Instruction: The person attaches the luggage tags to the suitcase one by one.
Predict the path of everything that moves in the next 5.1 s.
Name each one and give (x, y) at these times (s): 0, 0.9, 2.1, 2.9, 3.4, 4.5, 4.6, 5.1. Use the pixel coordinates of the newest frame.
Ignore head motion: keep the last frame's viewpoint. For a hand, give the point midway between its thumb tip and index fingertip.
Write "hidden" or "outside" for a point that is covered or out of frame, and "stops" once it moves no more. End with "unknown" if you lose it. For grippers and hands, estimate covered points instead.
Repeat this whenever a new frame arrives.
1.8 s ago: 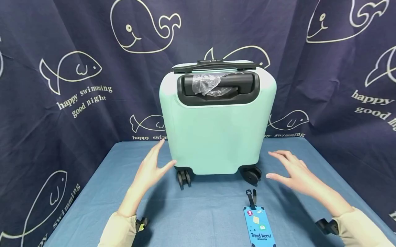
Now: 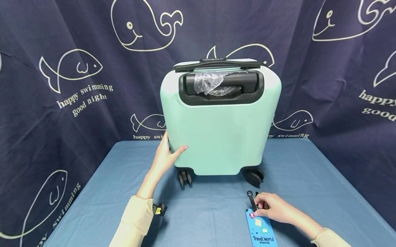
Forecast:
blue luggage tag with black strap: (261, 228) (263, 226) (263, 217) (263, 200) (261, 187) (262, 162) (264, 159) (264, 142)
right hand: (259, 212) (261, 208) (263, 199) (270, 187) (269, 176) (274, 148) (275, 144) (276, 124)

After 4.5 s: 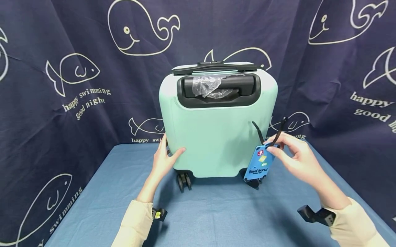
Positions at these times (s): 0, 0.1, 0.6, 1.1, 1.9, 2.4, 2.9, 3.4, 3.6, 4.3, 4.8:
blue luggage tag with black strap: (260, 163) (262, 160) (262, 143) (263, 126) (256, 101) (250, 92) (243, 89) (244, 90) (246, 90) (251, 87) (250, 85)
right hand: (272, 149) (272, 145) (274, 125) (274, 105) (264, 76) (254, 68) (245, 68) (241, 70) (239, 71) stops

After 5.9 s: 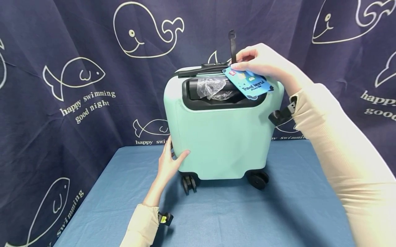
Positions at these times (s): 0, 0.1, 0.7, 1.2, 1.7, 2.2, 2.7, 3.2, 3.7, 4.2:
blue luggage tag with black strap: (247, 81) (246, 81) (243, 82) (240, 81) (241, 81) (240, 81) stops
right hand: (238, 68) (238, 67) (231, 64) stops

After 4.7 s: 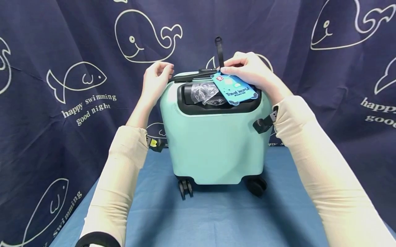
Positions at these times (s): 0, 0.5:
left hand: (175, 66) (190, 58)

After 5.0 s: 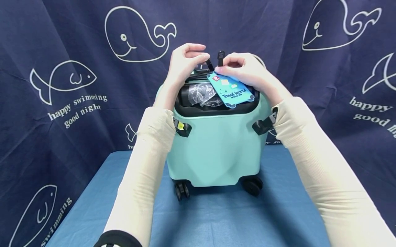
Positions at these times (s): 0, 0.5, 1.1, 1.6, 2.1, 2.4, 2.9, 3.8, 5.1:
left hand: (211, 51) (211, 54) (218, 60) (219, 62) (218, 60) (217, 59) (213, 61) (215, 63) (219, 65)
right hand: (223, 69) (224, 67) (224, 69) (224, 67) (223, 62) (223, 57) (223, 53) (221, 54) (221, 57)

